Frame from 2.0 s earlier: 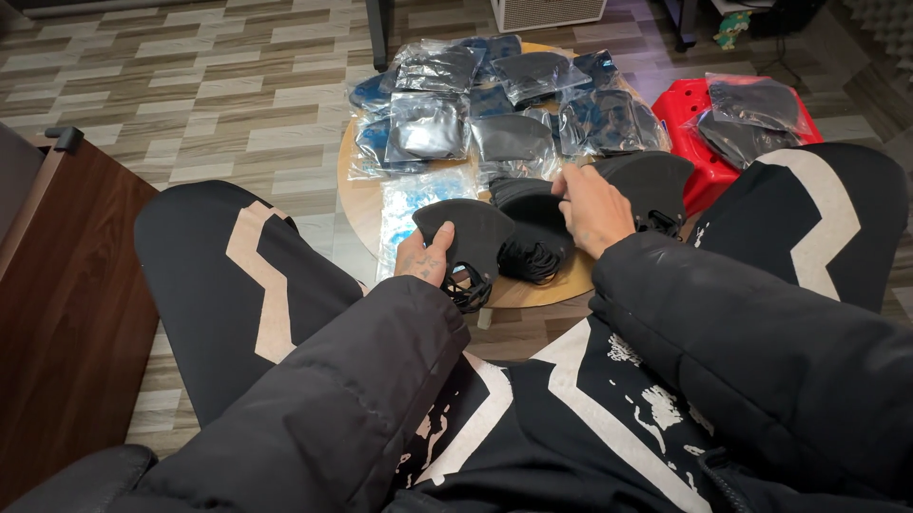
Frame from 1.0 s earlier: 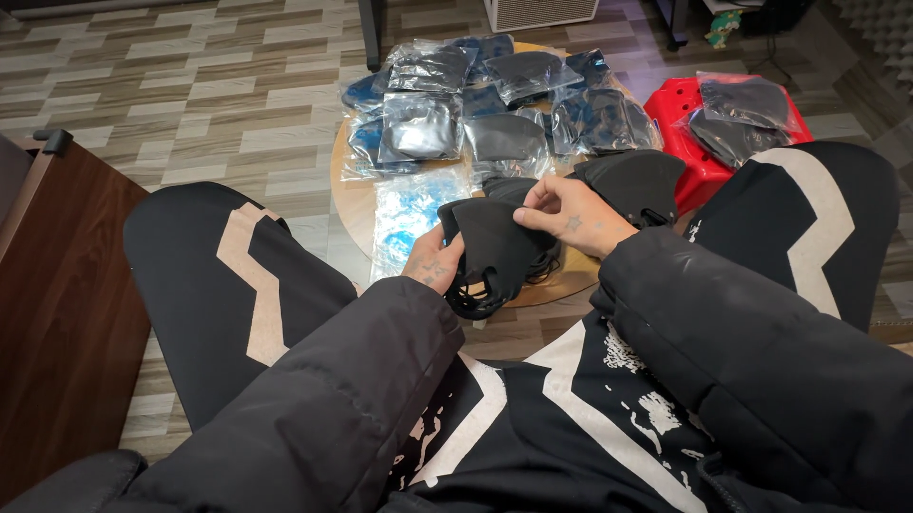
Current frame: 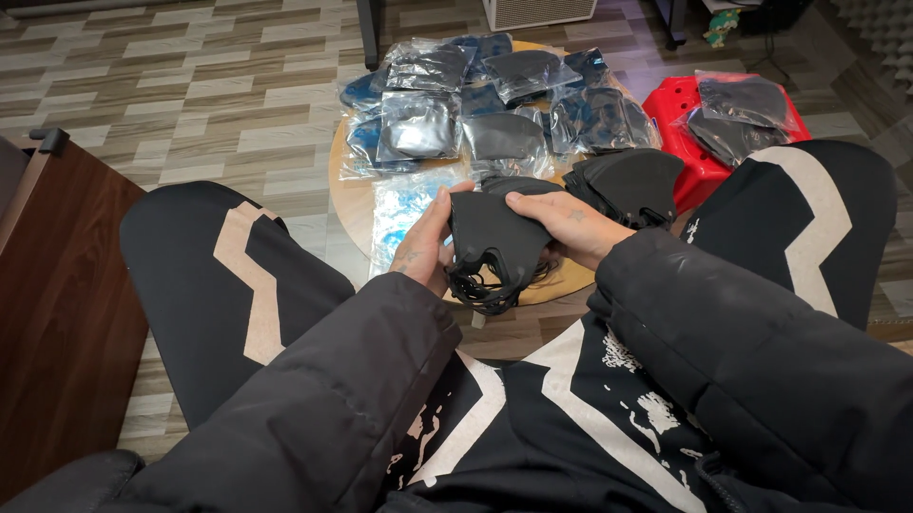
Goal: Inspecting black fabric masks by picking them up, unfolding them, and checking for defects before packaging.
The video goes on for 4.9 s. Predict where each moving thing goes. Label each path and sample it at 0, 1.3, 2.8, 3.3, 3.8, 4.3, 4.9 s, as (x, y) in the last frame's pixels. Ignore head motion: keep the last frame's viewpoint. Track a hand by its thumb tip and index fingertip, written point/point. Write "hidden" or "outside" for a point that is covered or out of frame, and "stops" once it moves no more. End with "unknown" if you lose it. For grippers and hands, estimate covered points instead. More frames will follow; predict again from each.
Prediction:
small bunch of black fabric masks: (496, 238) (525, 202) (525, 205) (525, 207) (524, 206) (523, 205) (526, 157)
clear plastic bag: (409, 217) (409, 217) (409, 217) (409, 217) (444, 217) (445, 220) (477, 189)
left hand: (444, 190)/(470, 181) (437, 239)/(412, 235) (394, 236)/(391, 230) (428, 232)/(415, 219) (425, 232)/(423, 212) (421, 209)/(414, 214) (468, 202)/(455, 188)
right hand: (508, 198)/(499, 220) (531, 187)/(541, 190) (534, 190)/(541, 192) (531, 190)/(538, 191) (531, 190)/(537, 190) (528, 191)/(535, 187) (530, 150)/(527, 121)

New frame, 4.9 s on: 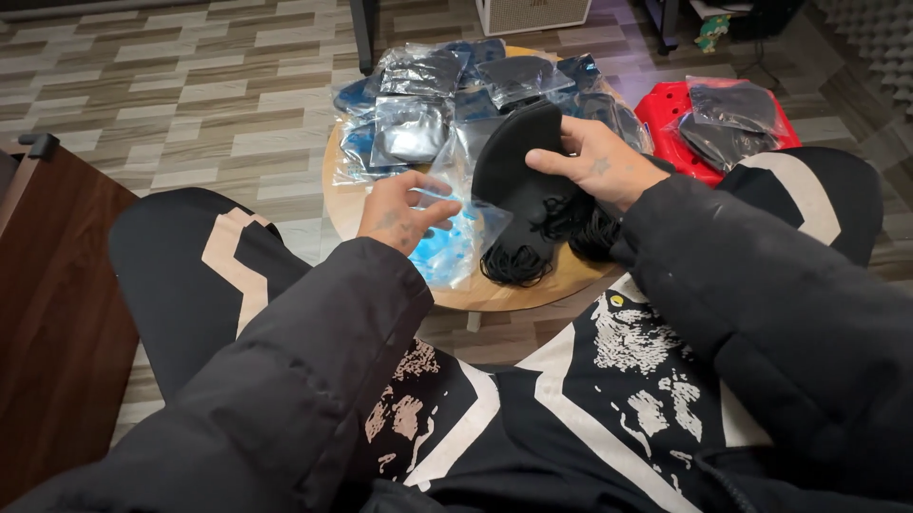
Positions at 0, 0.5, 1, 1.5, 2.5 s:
small bunch of black fabric masks: (516, 164) (514, 218) (499, 257) (502, 226) (434, 157)
clear plastic bag: (456, 207) (482, 244) (488, 253) (502, 229) (434, 143)
left hand: (459, 208)/(447, 194) (492, 228)/(480, 215) (505, 219)/(502, 206) (449, 153)/(423, 139) (409, 146)/(404, 153)
right hand: (521, 156)/(518, 128) (505, 216)/(498, 204) (515, 238)/(503, 235) (520, 223)/(515, 222) (561, 158)/(550, 160)

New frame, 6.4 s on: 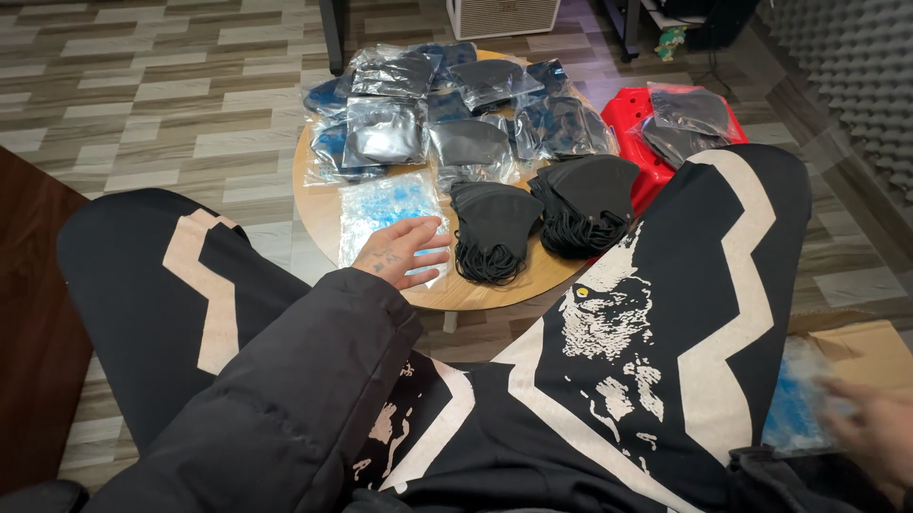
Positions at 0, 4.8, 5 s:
left hand: (433, 221)/(437, 220) (428, 248)/(408, 226) (475, 98)/(466, 96)

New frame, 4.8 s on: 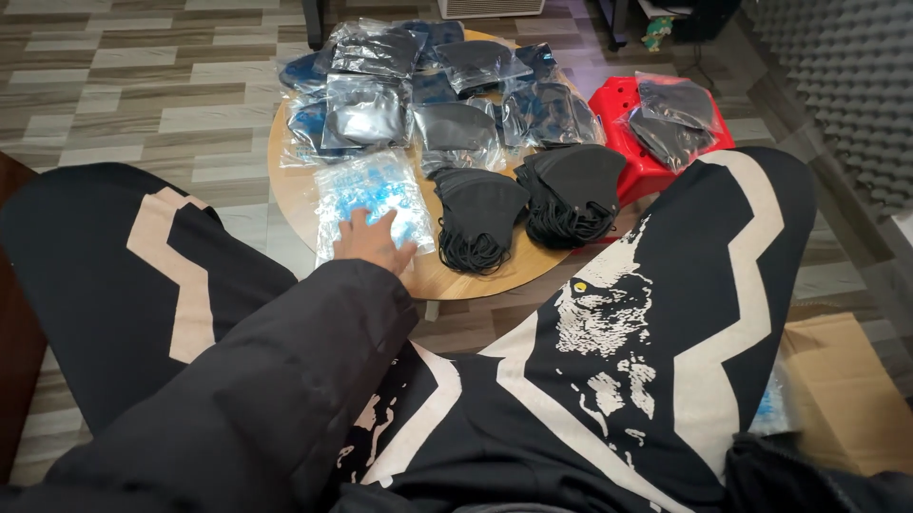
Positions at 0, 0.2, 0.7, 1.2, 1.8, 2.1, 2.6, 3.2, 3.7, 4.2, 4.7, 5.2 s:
thick stack of black fabric masks: hidden (719, 78) (462, 219) (474, 199) (443, 236) (440, 234) (468, 201) (462, 216) (469, 253) stops
black fabric mask: hidden hidden hidden hidden hidden hidden hidden hidden (488, 196) (498, 188) (467, 233) (414, 233)
left hand: (413, 239)/(392, 216) (470, 79)/(457, 79) (491, 128)/(486, 141) (455, 132)/(501, 144) (476, 175)/(424, 205) (484, 181)/(425, 201) (480, 202)/(425, 182) (429, 210)/(407, 196) (409, 230)/(413, 219) (408, 234)/(415, 225) (450, 201)/(435, 203) (391, 222)/(363, 232)

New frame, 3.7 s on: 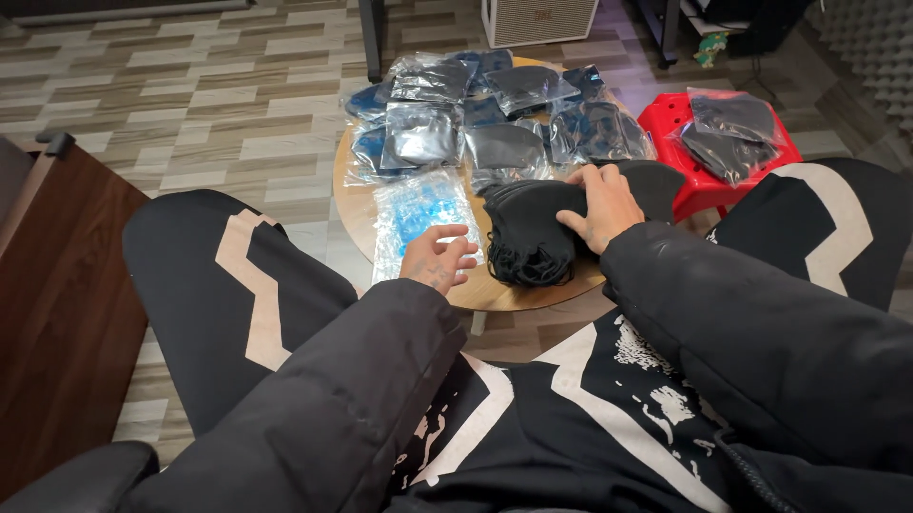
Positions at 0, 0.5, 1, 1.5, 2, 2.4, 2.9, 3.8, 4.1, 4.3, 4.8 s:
black fabric mask: (535, 214) (545, 206) (516, 245) (464, 247) (475, 241) (474, 240) (464, 231) (496, 248) (506, 242) (505, 242) (465, 249)
black fabric mask: hidden hidden hidden (539, 218) (539, 218) (545, 213) (548, 237) (502, 247) (506, 241) (506, 241) (466, 248)
left hand: (462, 241)/(465, 232) (461, 245)/(466, 238) (504, 209)/(487, 216) (444, 235)/(416, 245) (457, 230)/(445, 236) (466, 223)/(452, 227) (452, 217)/(443, 222) (484, 207)/(482, 220) (465, 201)/(476, 191) (463, 200)/(477, 191) (447, 233)/(435, 251)
right hand: (561, 215)/(575, 186) (575, 191)/(586, 185) (541, 219)/(538, 208) (571, 216)/(578, 202) (564, 228)/(584, 199) (577, 203)/(592, 195) (575, 210)/(570, 197) (526, 228)/(522, 235) (535, 222)/(523, 234) (532, 222)/(521, 232) (555, 211)/(553, 205)

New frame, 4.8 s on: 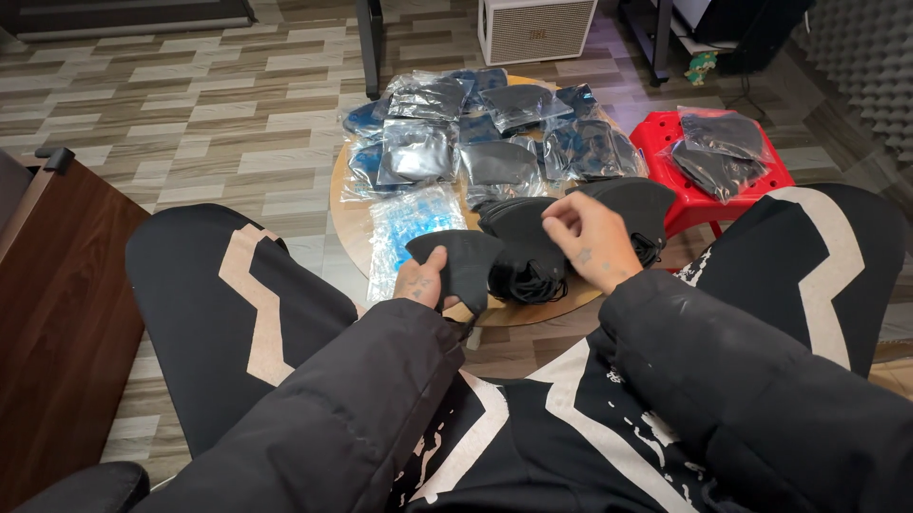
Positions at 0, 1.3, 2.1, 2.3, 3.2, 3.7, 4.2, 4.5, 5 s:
black fabric mask: (461, 262) (457, 255) (484, 264) (494, 266) (504, 259) (494, 252) (469, 256) stops
black fabric mask: (528, 228) (562, 224) (494, 262) (498, 266) (504, 259) (494, 252) (469, 256) stops
black fabric mask: hidden hidden hidden hidden hidden hidden (534, 226) (534, 226) (552, 218)
left hand: (442, 248)/(431, 265) (439, 244)/(433, 255) (455, 207)/(470, 235) (473, 224)/(465, 240) (457, 219)/(470, 206) (489, 241)/(479, 250) (463, 247)/(451, 253) (459, 248)/(448, 257) (461, 243)/(450, 249)
right hand: (549, 225)/(548, 218) (602, 202)/(601, 193) (528, 246)/(526, 259) (521, 241)/(519, 253) (529, 231)/(518, 246) (516, 226)/(512, 235) (552, 234)/(568, 201) (558, 229)/(573, 204) (586, 193)/(586, 186)

